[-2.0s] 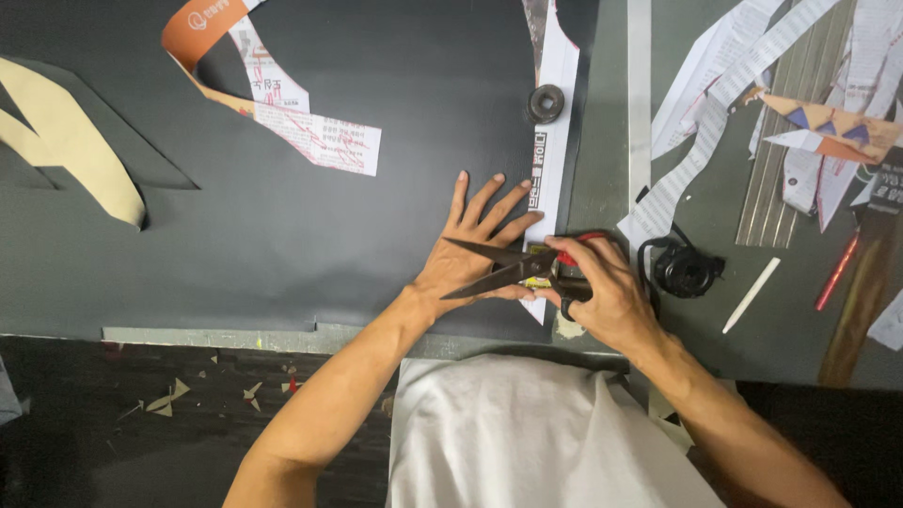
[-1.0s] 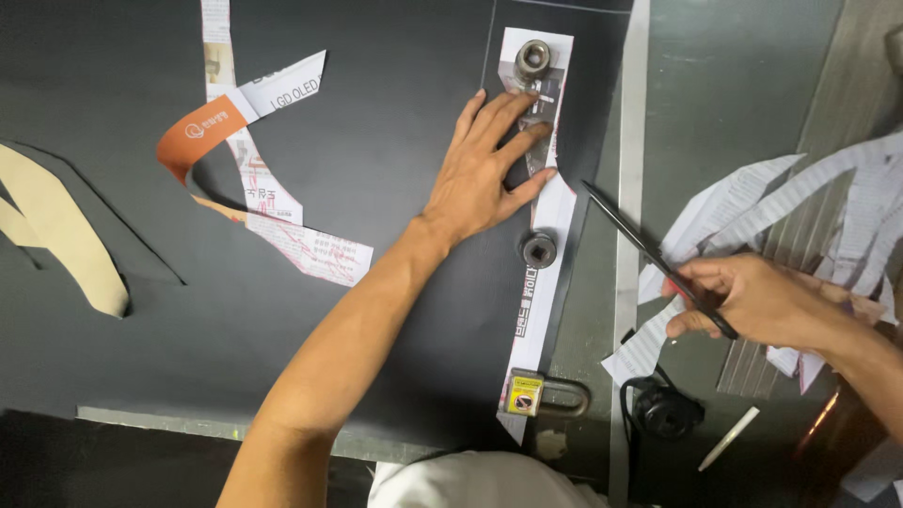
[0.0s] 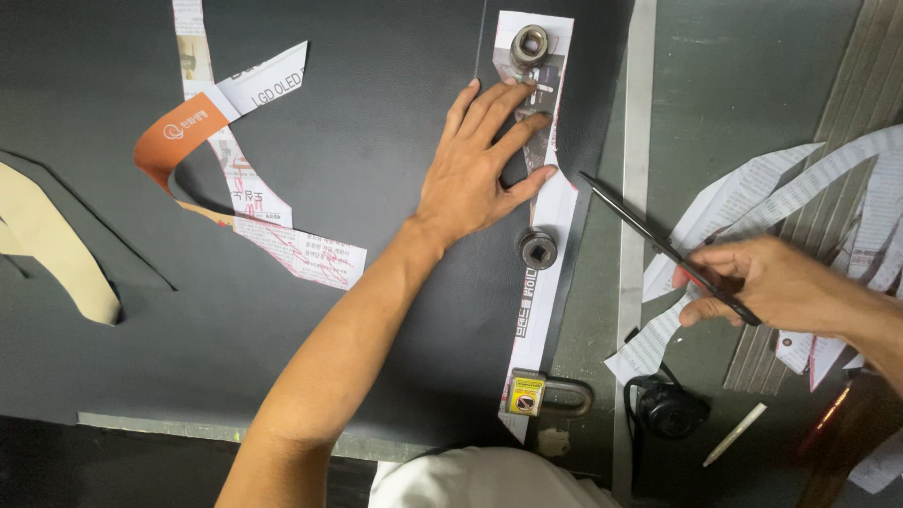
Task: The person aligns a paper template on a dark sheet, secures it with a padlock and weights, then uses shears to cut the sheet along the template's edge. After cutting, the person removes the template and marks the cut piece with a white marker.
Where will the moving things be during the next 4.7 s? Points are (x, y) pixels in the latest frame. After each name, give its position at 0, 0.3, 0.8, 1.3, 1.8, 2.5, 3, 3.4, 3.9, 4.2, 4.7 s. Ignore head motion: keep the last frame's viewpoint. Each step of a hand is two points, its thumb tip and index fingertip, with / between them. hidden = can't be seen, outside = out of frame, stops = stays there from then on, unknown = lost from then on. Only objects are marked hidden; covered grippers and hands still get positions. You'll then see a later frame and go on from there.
large shears with red and black handles: (673, 253) (670, 256) (646, 263) (610, 266) (580, 257) (564, 245) (560, 237) (562, 222) (562, 199) (561, 185) (563, 162)
left hand: (552, 172)/(546, 122) (551, 172)/(545, 122) (549, 173)/(543, 123) (547, 174)/(540, 122) (546, 179)/(539, 120) (548, 187)/(536, 119) (548, 189)/(526, 101) (549, 190)/(526, 100) (548, 189)/(525, 102) (547, 188)/(526, 102) (540, 189)/(528, 101)
right hand: (681, 321)/(686, 290) (670, 324)/(679, 298) (637, 323)/(645, 308) (596, 325)/(602, 314) (556, 306)/(563, 307) (534, 287)/(538, 292) (536, 265)/(538, 277) (534, 243)/(542, 263) (531, 222)/(537, 241) (532, 208)/(535, 224) (531, 183)/(538, 199)

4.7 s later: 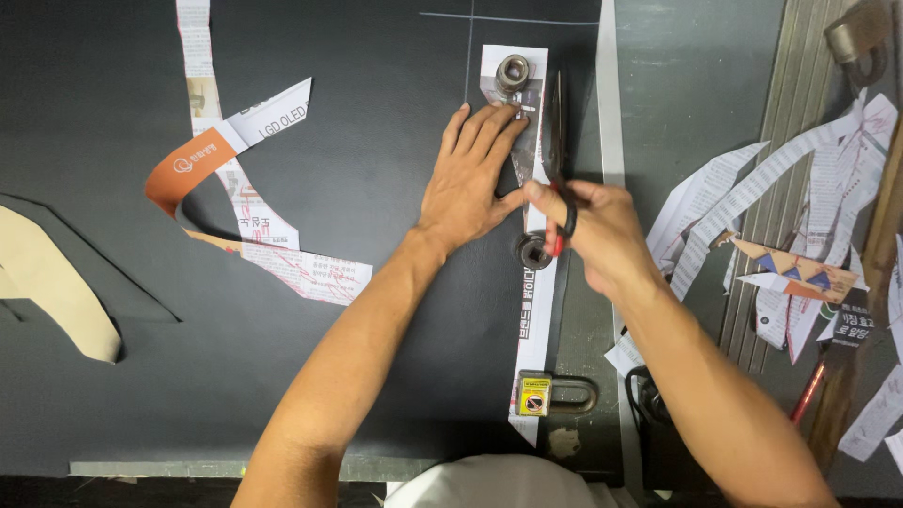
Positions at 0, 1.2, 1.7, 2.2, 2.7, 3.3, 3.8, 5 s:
large shears with red and black handles: (557, 169) (560, 139) (561, 136) (675, 147) (640, 270) (585, 262) (570, 244) (563, 245)
long metal ruler: (612, 178) (612, 178) (612, 178) (635, 237) (648, 236) stops
left hand: (537, 196)/(522, 117) (545, 196)/(522, 120) (545, 198)/(522, 120) (543, 190)/(535, 134) (532, 175)/(534, 131) (532, 177)/(531, 125) stops
right hand: (531, 189)/(537, 205) (534, 162)/(540, 177) (534, 163)/(538, 177) (618, 199)/(661, 193) (627, 326)/(643, 322) (575, 316)/(576, 310) (545, 291)/(559, 288) (538, 291)/(546, 294)

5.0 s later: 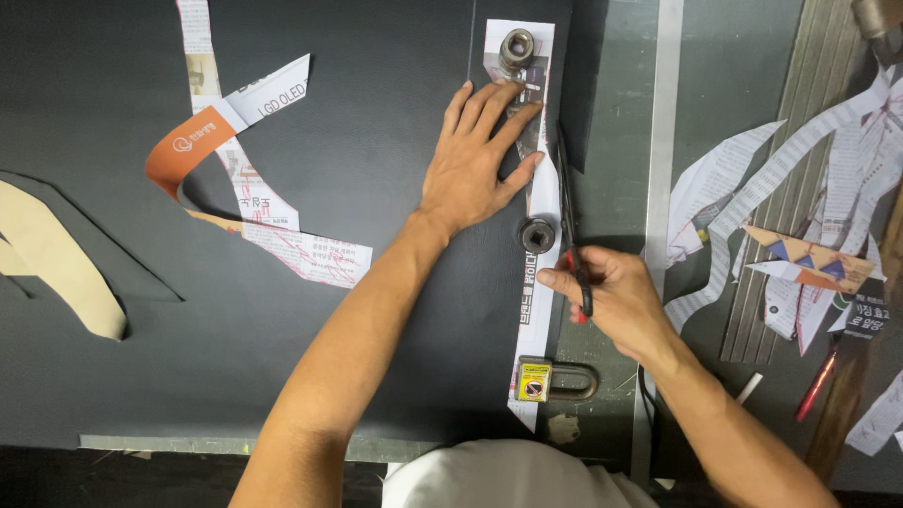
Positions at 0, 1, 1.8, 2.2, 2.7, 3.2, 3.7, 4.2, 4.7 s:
large shears with red and black handles: (570, 229) (562, 215) (558, 193) (561, 191) (562, 179) (562, 167) (562, 153) (567, 136) (568, 123)
right hand: (544, 276)/(553, 279) (533, 260)/(537, 262) (532, 228)/(539, 241) (534, 221)/(539, 236) (536, 211)/(539, 223) (537, 200)/(540, 212) (533, 185)/(538, 199) (536, 167)/(540, 185) (537, 151)/(543, 171)

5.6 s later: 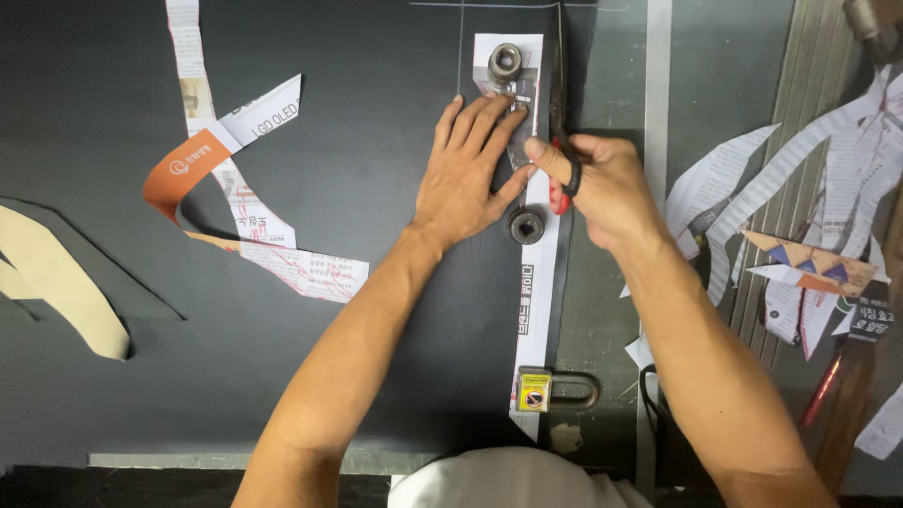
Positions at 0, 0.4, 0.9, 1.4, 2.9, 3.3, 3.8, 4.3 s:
large shears with red and black handles: (560, 119) (591, 271) (604, 399) outside outside outside outside outside
round metal socket weight: (525, 226) (525, 226) (535, 229) (555, 227) hidden hidden hidden hidden
left hand: (531, 171)/(520, 110) (527, 151)/(521, 112) (543, 253)/(541, 208) (536, 277)/(525, 239) (491, 486)/(472, 467) stops
right hand: (532, 146)/(539, 164) (580, 329)/(589, 318) (583, 448)/(589, 440) outside outside outside outside outside

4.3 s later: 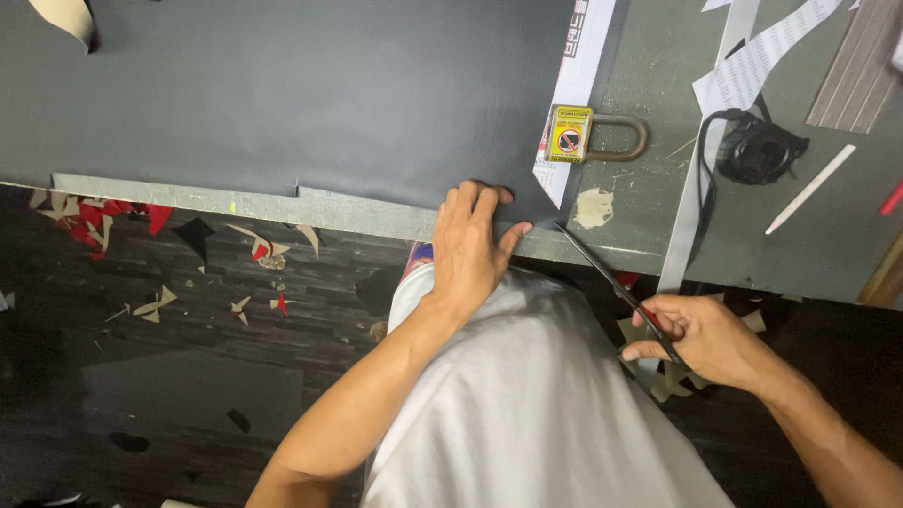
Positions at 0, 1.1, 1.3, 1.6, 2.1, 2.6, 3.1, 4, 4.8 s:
large shears with red and black handles: (625, 298) (609, 292) (600, 284) (595, 282) (581, 271) (572, 264) (561, 259) (530, 282) (516, 269)
left hand: (526, 227)/(507, 198) (527, 230)/(507, 200) (528, 230)/(507, 199) (527, 230)/(508, 199) (525, 232)/(504, 205) (525, 230)/(504, 204) (527, 201)/(516, 176) (533, 170)/(529, 145) (519, 185)/(515, 158)
right hand: (623, 355)/(639, 333) (604, 355)/(623, 335) (599, 351)/(612, 327) (590, 345)/(603, 323) (574, 338)/(591, 319) (562, 327)/(577, 308) (548, 324)/(563, 306) (495, 327)/(511, 312) (478, 310)/(497, 300)

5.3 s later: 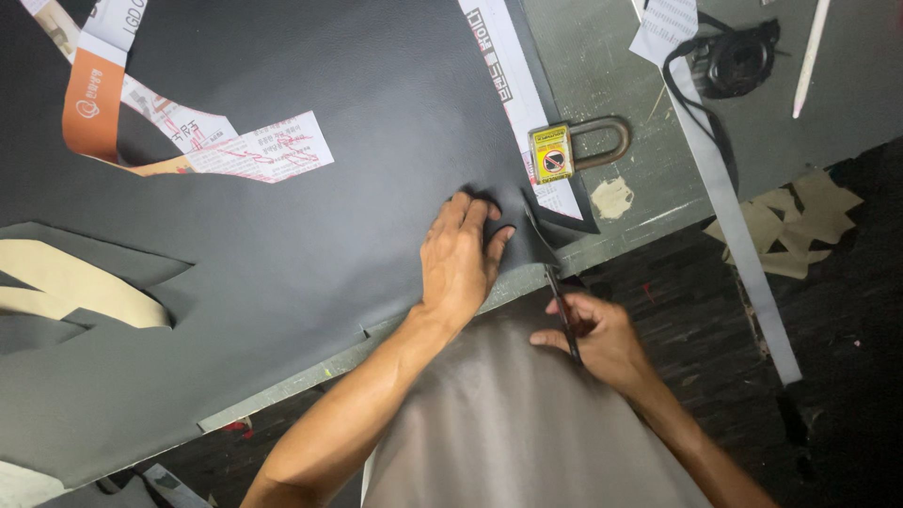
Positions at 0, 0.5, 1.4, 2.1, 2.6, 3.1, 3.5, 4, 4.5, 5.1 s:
large shears with red and black handles: (555, 285) (548, 268) (535, 230) (533, 203) (534, 178) (534, 150) (533, 128) (524, 91) (517, 58) (510, 18)
right hand: (536, 341)/(551, 320) (530, 328)/(546, 309) (523, 299)/(538, 280) (518, 271)/(528, 251) (517, 244)/(528, 227) (516, 218)/(530, 210) (516, 194)/(530, 185) (509, 157)/(523, 152) (503, 123)/(518, 120) (504, 93)/(518, 88)

